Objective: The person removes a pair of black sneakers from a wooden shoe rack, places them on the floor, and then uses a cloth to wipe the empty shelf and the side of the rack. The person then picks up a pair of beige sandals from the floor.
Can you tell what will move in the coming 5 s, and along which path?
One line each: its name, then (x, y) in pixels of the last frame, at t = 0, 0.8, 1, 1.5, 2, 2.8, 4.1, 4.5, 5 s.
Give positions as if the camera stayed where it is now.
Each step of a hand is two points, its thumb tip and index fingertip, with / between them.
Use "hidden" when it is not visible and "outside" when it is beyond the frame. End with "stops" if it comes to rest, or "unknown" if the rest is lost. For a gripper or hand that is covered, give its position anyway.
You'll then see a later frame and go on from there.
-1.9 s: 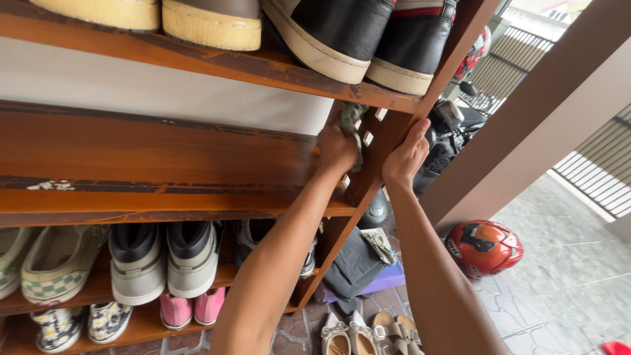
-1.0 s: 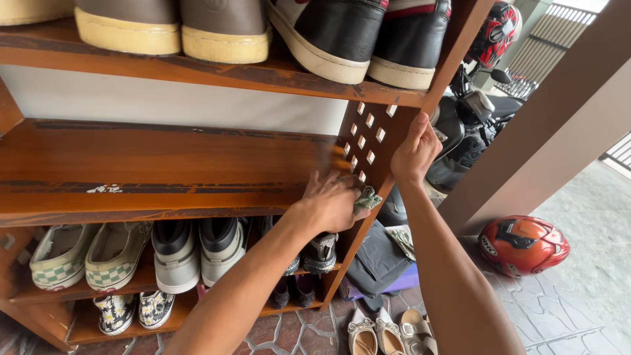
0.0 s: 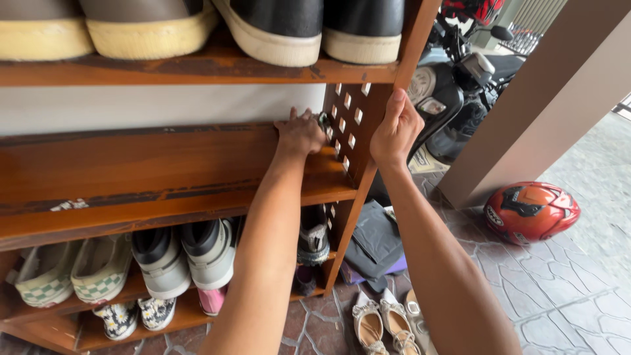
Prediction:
green checkered cloth: (322, 124) (340, 165) (323, 171) (259, 151) (302, 169) (170, 203) (192, 186) (268, 180) (291, 189)
left hand: (310, 139)/(314, 121) (330, 177)/(328, 159) (319, 187)/(316, 160) (262, 164)/(244, 143) (312, 181)/(290, 161) (152, 219)/(153, 199) (204, 197)/(181, 170) (289, 194)/(269, 170) (300, 205)/(287, 185)
right hand: (401, 87)/(393, 112) (408, 83)/(392, 103) (406, 85)/(390, 101) (407, 85)/(390, 107) (402, 94)/(395, 103) (256, 204)/(276, 168) (313, 208)/(294, 176) (322, 200)/(310, 178) (321, 198)/(325, 181)

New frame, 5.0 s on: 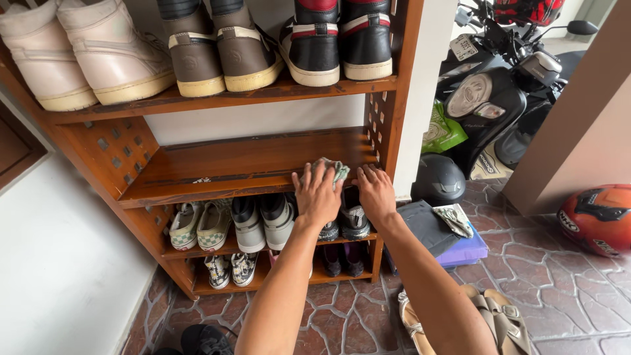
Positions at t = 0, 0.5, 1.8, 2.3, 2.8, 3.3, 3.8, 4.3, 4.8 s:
green checkered cloth: (334, 171) (256, 177) (206, 190) (314, 220) (372, 241) (410, 258) (423, 253) (417, 233) (411, 227)
left hand: (340, 181)/(332, 168) (254, 191)/(248, 176) (175, 180)/(187, 175) (279, 207)/(298, 202) (367, 239)/(364, 230) (408, 274)/(396, 255) (415, 262)/(406, 250) (413, 241)/(404, 232) (409, 236)/(401, 229)
right hand: (358, 179)/(362, 168) (354, 181)/(358, 167) (321, 212)/(338, 195) (304, 215)/(314, 206) (373, 255)/(374, 237) (414, 275)/(415, 256) (433, 273)/(438, 253) (431, 248)/(433, 233) (424, 240)/(431, 223)

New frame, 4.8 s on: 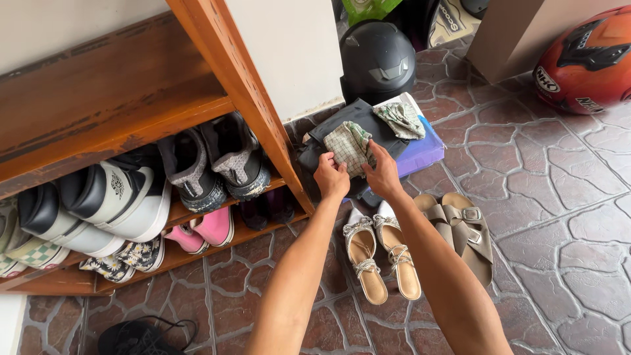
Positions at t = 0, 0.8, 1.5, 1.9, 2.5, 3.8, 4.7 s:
white pointed mule with bows: (364, 255) (364, 255) (363, 251) (357, 257) (323, 257) outside outside
left hand: (345, 163)/(334, 155) (339, 249)/(332, 244) (358, 258)/(349, 255) (355, 267)/(347, 256) (316, 278)/(304, 259) outside outside
right hand: (363, 164)/(371, 139) (376, 241)/(376, 240) (364, 258)/(366, 245) (359, 272)/(363, 260) (336, 270)/(341, 266) outside outside

